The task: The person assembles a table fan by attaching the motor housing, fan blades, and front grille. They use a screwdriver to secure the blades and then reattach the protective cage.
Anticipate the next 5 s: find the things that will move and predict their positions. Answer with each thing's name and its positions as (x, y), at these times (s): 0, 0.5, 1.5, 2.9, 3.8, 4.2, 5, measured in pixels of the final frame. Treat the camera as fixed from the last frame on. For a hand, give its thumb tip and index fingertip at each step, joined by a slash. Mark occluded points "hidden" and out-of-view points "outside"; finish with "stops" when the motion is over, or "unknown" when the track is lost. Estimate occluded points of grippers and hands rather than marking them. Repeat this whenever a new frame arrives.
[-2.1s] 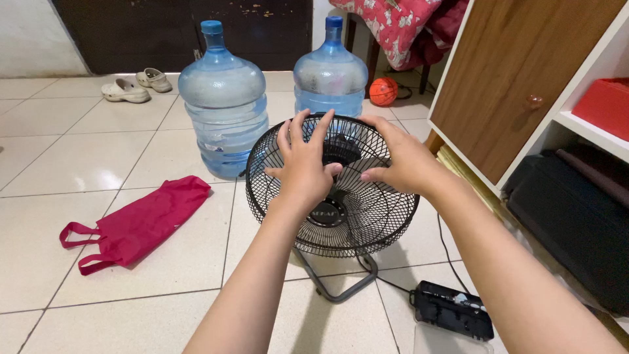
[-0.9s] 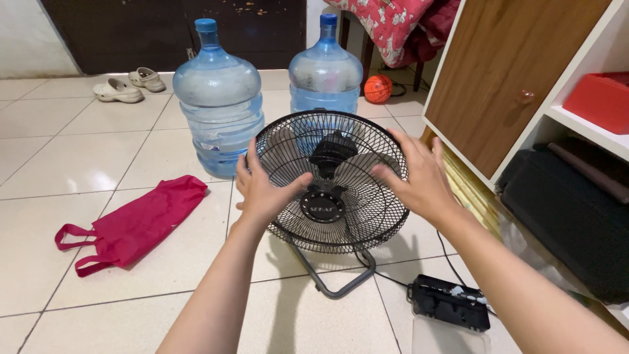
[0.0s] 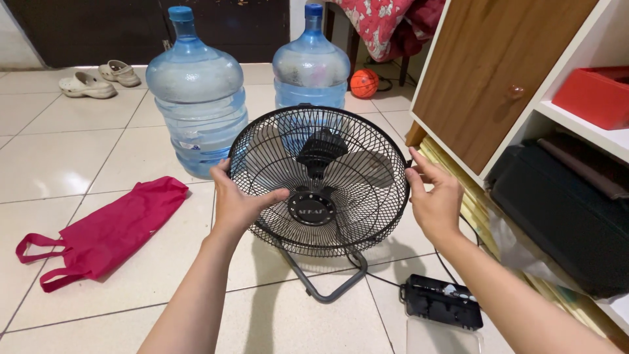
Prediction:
left hand: (288, 193)/(223, 161) (285, 191)/(222, 159) (288, 188)/(227, 147) (231, 156)/(238, 164) (232, 159)/(256, 175) (232, 161)/(253, 178) (229, 164)/(248, 166)
right hand: (407, 172)/(410, 148) (405, 167)/(407, 151) (408, 167)/(403, 161) (374, 189)/(417, 164) (410, 213)/(373, 231) (406, 221)/(370, 234) (419, 199)/(396, 196)

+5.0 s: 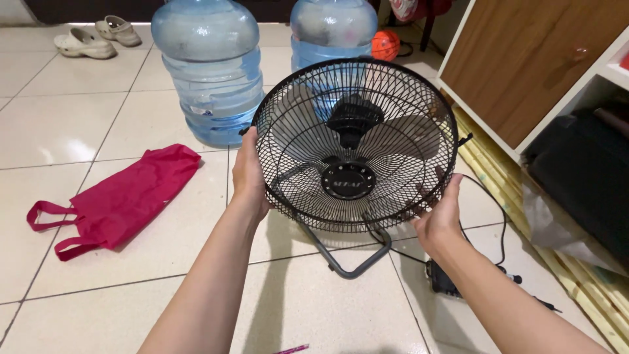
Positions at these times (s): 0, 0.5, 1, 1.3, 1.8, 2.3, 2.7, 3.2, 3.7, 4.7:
left hand: (249, 129)/(269, 132) (250, 129)/(264, 134) (248, 127)/(251, 155) (249, 125)/(246, 152) (246, 132)/(247, 154) (246, 137)/(243, 162) (248, 140)/(248, 163) (278, 214)/(308, 221) (273, 211)/(306, 212) (273, 200)/(303, 210)
right hand: (461, 174)/(430, 170) (462, 162)/(437, 162) (460, 155)/(430, 180) (451, 148)/(438, 175) (455, 138)/(442, 167) (437, 111)/(430, 90) (350, 70)/(355, 61) (343, 57)/(347, 54) (338, 63)/(349, 57) (343, 108)/(362, 46)

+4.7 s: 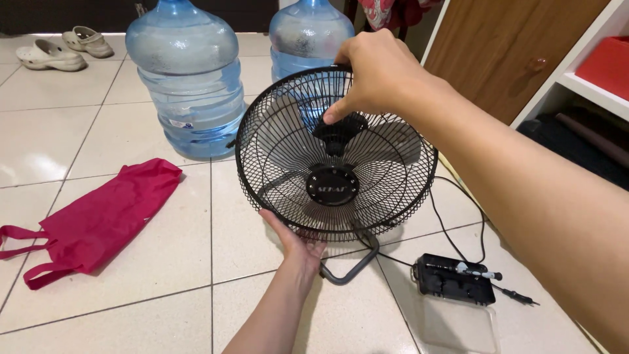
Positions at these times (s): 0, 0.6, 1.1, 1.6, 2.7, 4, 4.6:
black wire front grille: (334, 162) (334, 164) (337, 167) (342, 160) (291, 157) (95, 287) (104, 313)
black fan body with rear cage and stand: (336, 157) (336, 160) (339, 159) (341, 156) (319, 158) stops
left hand: (261, 214)/(291, 222) (258, 217)/(294, 220) (260, 216)/(290, 223) (262, 210)/(295, 218) (165, 244)/(222, 243) outside outside
right hand: (331, 121)/(346, 60) (331, 127)/(344, 66) (329, 79)/(341, 69) (340, 62)/(353, 55) (273, 22)/(295, 38) (29, 256)/(64, 247) (45, 269)/(81, 268)

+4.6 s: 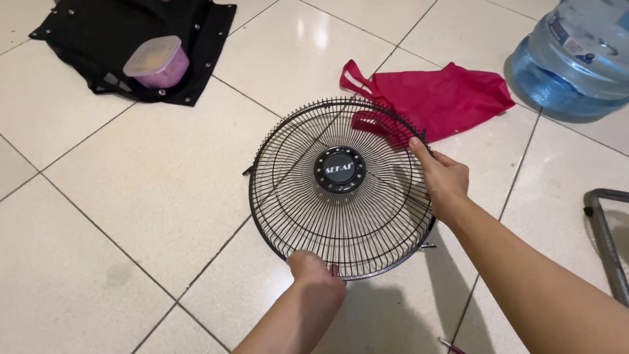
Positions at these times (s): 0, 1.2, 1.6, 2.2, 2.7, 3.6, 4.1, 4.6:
black wire front grille: (341, 185) (320, 183) (324, 150) stops
left hand: (309, 257)/(317, 256) (311, 213)/(312, 223) (393, 212)/(380, 219) outside outside outside outside outside
right hand: (412, 143)/(418, 158) (438, 182)/(459, 161) outside unknown

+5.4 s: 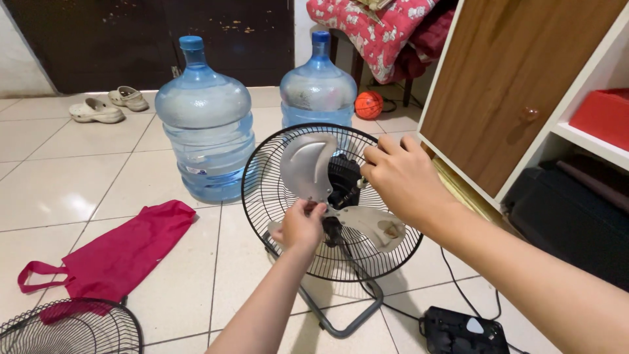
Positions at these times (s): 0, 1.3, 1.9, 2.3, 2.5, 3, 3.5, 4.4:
black and silver screwdriver: (364, 181) (371, 200) (370, 203) (368, 201) (366, 201) (366, 209) stops
left hand: (323, 205)/(317, 209) (325, 203)/(318, 206) (325, 203)/(318, 207) (325, 202)/(319, 207) (325, 204)/(319, 208) (323, 201)/(316, 200) stops
right hand: (382, 179)/(373, 176) (383, 216)/(380, 198) (385, 217)/(382, 201) (386, 214)/(381, 199) (390, 203)/(377, 195) (381, 216)/(380, 212) (370, 213)/(373, 215) (368, 210)/(377, 206)

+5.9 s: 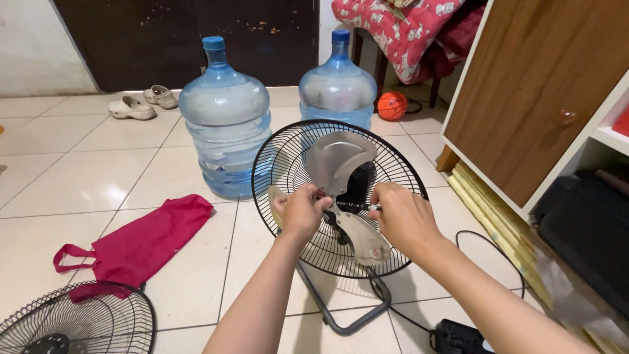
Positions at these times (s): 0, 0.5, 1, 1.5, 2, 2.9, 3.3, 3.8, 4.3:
black and silver screwdriver: (369, 207) (370, 210) (347, 197) (349, 191) (346, 190) (342, 193) (345, 192) stops
right hand: (370, 213)/(379, 204) (374, 217)/(383, 207) (335, 207)/(349, 198) (335, 204)/(345, 203) stops

